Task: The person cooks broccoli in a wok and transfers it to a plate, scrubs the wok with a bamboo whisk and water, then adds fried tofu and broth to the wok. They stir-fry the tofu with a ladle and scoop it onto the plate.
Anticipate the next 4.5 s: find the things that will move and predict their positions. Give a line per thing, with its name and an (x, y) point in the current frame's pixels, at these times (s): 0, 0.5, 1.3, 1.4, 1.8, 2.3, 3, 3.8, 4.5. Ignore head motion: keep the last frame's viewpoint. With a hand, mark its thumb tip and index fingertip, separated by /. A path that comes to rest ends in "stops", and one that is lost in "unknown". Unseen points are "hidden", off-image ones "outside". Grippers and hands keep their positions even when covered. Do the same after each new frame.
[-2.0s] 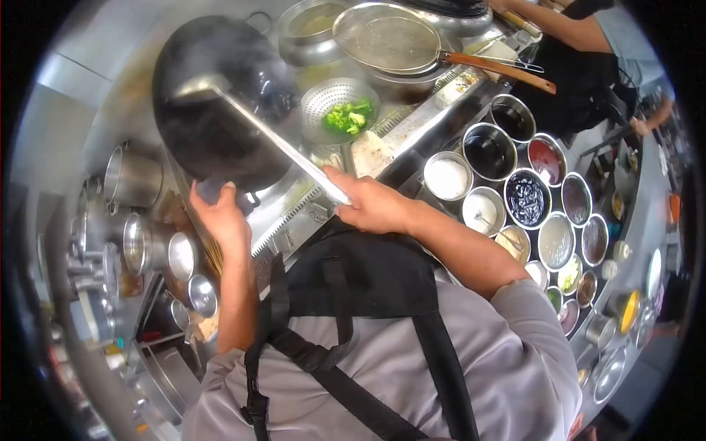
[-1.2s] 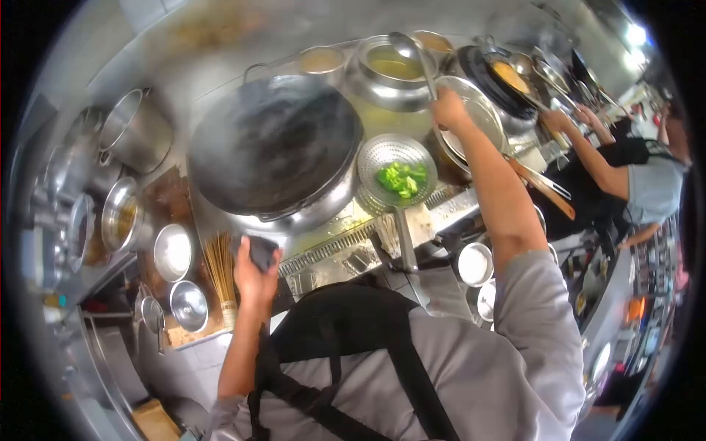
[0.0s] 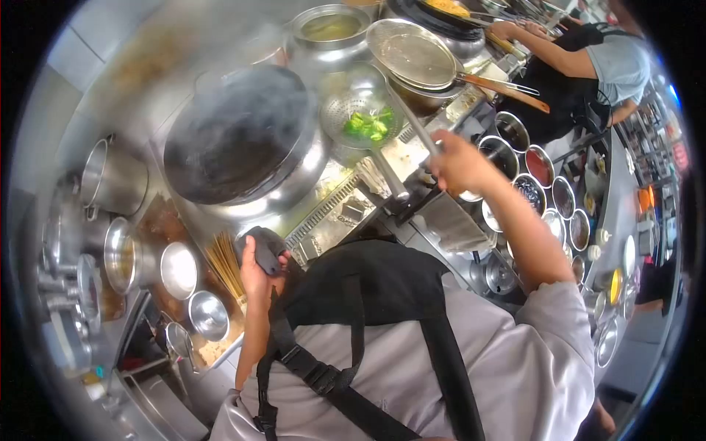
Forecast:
black wok: (239, 136) (239, 133) (230, 140) (230, 137) (255, 110) (240, 156) (240, 129) stops
long steel ladle: (406, 116) (405, 144) (297, 150) (288, 158) (334, 121) (370, 159) (144, 243) (163, 160) (542, 171)
dark gray cloth: (265, 249) (251, 192) (239, 218) (238, 216) (247, 222) (233, 223) (186, 296) (203, 316) (203, 316)
left hand: (247, 236)/(268, 235) (233, 180)/(245, 176) (238, 203)/(232, 202) (241, 202)/(230, 200) (260, 218)/(227, 207) (237, 212)/(221, 208) (191, 292)/(177, 299) (205, 308)/(198, 304) (380, 231)/(378, 220)
right hand: (433, 161)/(432, 144) (433, 219)/(436, 186) (376, 213)/(360, 182) (368, 215)/(353, 185) (392, 201)/(384, 172) (471, 172)/(444, 150) (148, 258)/(138, 235) (206, 187)/(201, 159) (516, 266)/(520, 233)

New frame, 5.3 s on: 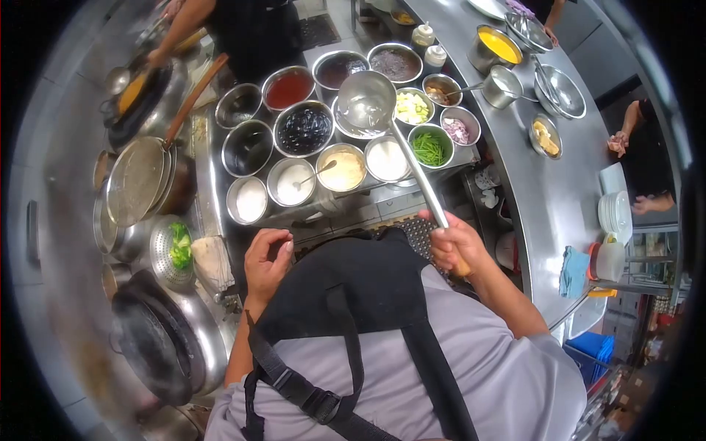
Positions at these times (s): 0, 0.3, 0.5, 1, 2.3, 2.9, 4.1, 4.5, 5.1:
long steel ladle: (406, 154) (381, 165) (275, 213) (145, 353) (81, 209) (91, 301) (239, 434) (238, 437) (155, 356)
left hand: (287, 244)/(286, 234) (261, 279)/(258, 271) (242, 316)/(237, 310) (186, 365)/(178, 363) (258, 407)/(255, 407) (236, 412)/(233, 410) (256, 439)/(254, 439) (253, 440)/(250, 440) (242, 425)/(239, 425)
right hand: (436, 234)/(422, 215) (439, 248)/(411, 231) (382, 303)/(344, 284) (181, 351)/(177, 359) (82, 207)/(83, 207) (94, 284)/(97, 285) (254, 417)/(242, 414) (245, 426)/(238, 420) (179, 346)/(168, 337)

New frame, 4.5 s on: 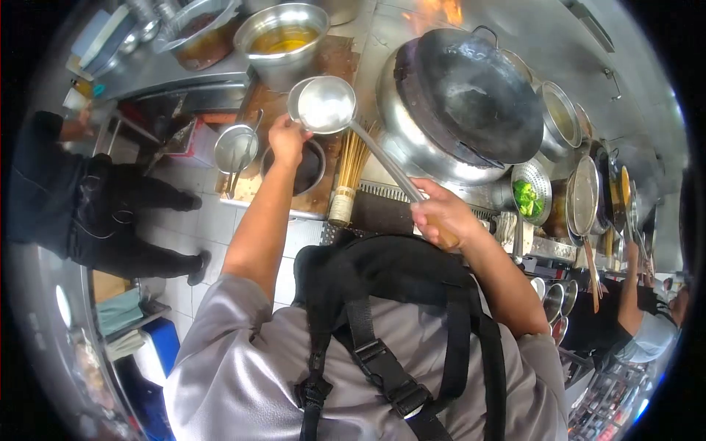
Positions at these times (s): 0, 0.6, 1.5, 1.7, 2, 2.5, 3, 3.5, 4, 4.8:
long steel ladle: (373, 149) (518, 138) (522, 131) (517, 140) (514, 143) (520, 129) (529, 144) (518, 151) (520, 135) (534, 152)
left hand: (299, 121)/(297, 113) (375, 162)/(371, 151) (498, 174)/(506, 165) (493, 186)/(506, 165) (489, 194)/(505, 166) (488, 194)/(505, 165) (485, 193)/(505, 163) (484, 195)/(505, 164) (485, 192)/(506, 162) (466, 270)/(467, 259)
right hand: (417, 207)/(408, 182) (518, 191)/(520, 172) (514, 179)/(516, 165) (529, 189)/(524, 175) (521, 196)/(520, 178) (521, 175)/(521, 162) (513, 193)/(521, 176) (518, 204)/(518, 190) (533, 176)/(529, 165) (543, 194)/(539, 176)

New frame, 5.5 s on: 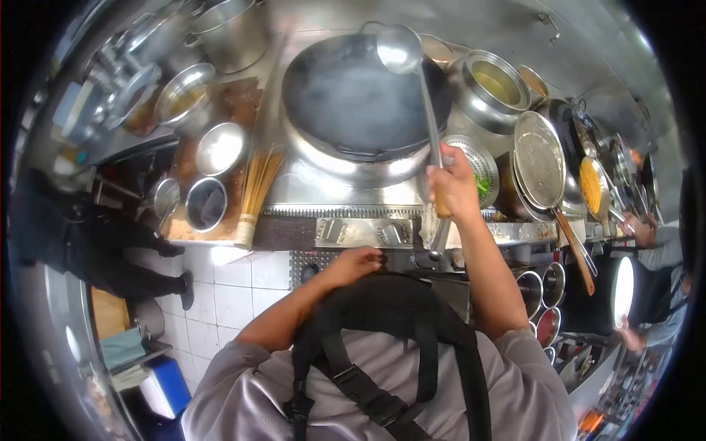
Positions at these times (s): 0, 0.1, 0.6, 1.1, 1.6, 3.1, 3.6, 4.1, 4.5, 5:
long steel ladle: (426, 101) (403, 99) (227, 170) (237, 173) (384, 120) (518, 221) (572, 222) (443, 170) (519, 166) (470, 213)
perforated steel strainer: (471, 171) (471, 171) (471, 171) (471, 171) (471, 171) (471, 171) (493, 182) (381, 67) (424, 68) (462, 168)
broccoli florets: (483, 186) (483, 186) (483, 186) (483, 186) (483, 186) (483, 186) (490, 193) (370, 85) (358, 99) (358, 99)
left hand: (378, 268)/(381, 257) (338, 252)/(340, 243) (208, 176)/(206, 168) (202, 181)/(202, 173) (229, 222)/(230, 214) (437, 256)/(445, 266) (418, 258)/(430, 252) (320, 157)/(313, 122) (390, 201)/(379, 153) (451, 237)/(447, 239)
right hand: (430, 169)/(437, 145) (424, 175)/(428, 149) (272, 218)/(264, 191) (290, 201)/(280, 190) (401, 180)/(404, 162) (497, 277)/(510, 251) (500, 317)/(519, 293) (442, 230)/(457, 201) (468, 264)/(492, 236) (445, 289)/(462, 266)

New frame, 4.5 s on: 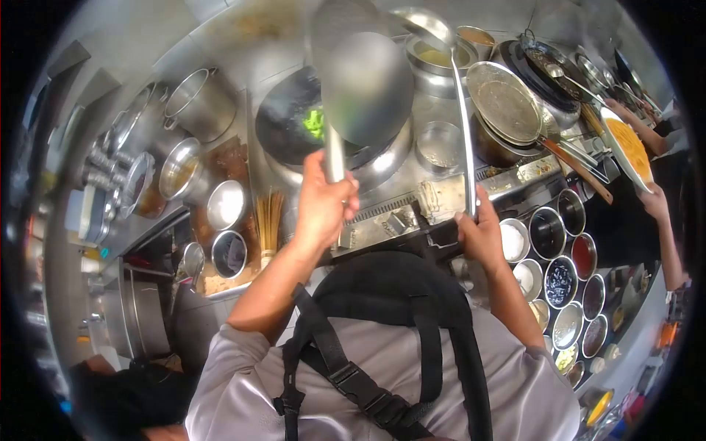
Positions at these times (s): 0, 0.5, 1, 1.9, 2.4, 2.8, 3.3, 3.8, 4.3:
long steel ladle: (461, 110) (454, 176) (430, 187) (430, 187) hidden hidden hidden hidden hidden
dark gray cloth: (228, 254) (228, 254) (225, 251) (218, 335) (301, 400) (332, 423) outside outside outside
perforated steel strainer: (353, 72) (433, 141) (428, 143) (428, 143) hidden hidden hidden hidden hidden
left hand: (353, 184)/(334, 153) (440, 202)/(439, 206) (239, 247)/(226, 243) (196, 349)/(199, 330) (281, 414)/(283, 396) (316, 440)/(315, 424) outside outside outside
right hand: (460, 217)/(473, 184) (461, 254)/(469, 227) (466, 207)/(475, 182) (275, 289)/(260, 281) (271, 332)/(257, 333) (288, 367)/(276, 371) (337, 358)/(329, 358) (364, 318)/(358, 319) (361, 331)/(358, 326)

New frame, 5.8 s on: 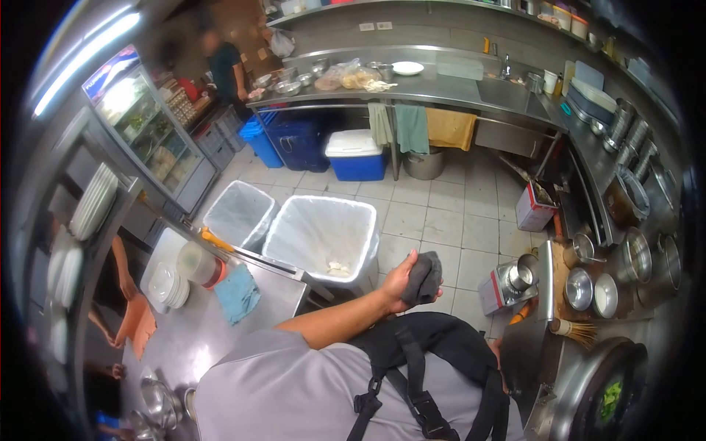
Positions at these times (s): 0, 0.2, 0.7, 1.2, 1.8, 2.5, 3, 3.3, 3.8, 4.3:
dark gray cloth: (422, 278) (393, 285) (349, 285) (358, 287) (366, 285) (363, 284) (363, 283) (358, 280) (228, 299) (292, 303)
left hand: (412, 249)/(440, 266) (385, 258)/(407, 274) (330, 261)/(359, 271) (340, 263)/(369, 274) (352, 261)/(377, 273) (356, 263)/(374, 273) (356, 262)/(374, 272) (348, 258)/(368, 266) (220, 326)/(232, 297) (281, 334)/(313, 296)
right hand: (476, 332)/(477, 335) (433, 275)/(413, 283) (396, 285)/(384, 293) (405, 288)/(394, 295) (406, 295)/(399, 298) (398, 302)/(386, 299) (401, 296)/(392, 300) (405, 292)/(398, 305) (412, 292)/(405, 303) (412, 293)/(404, 305)

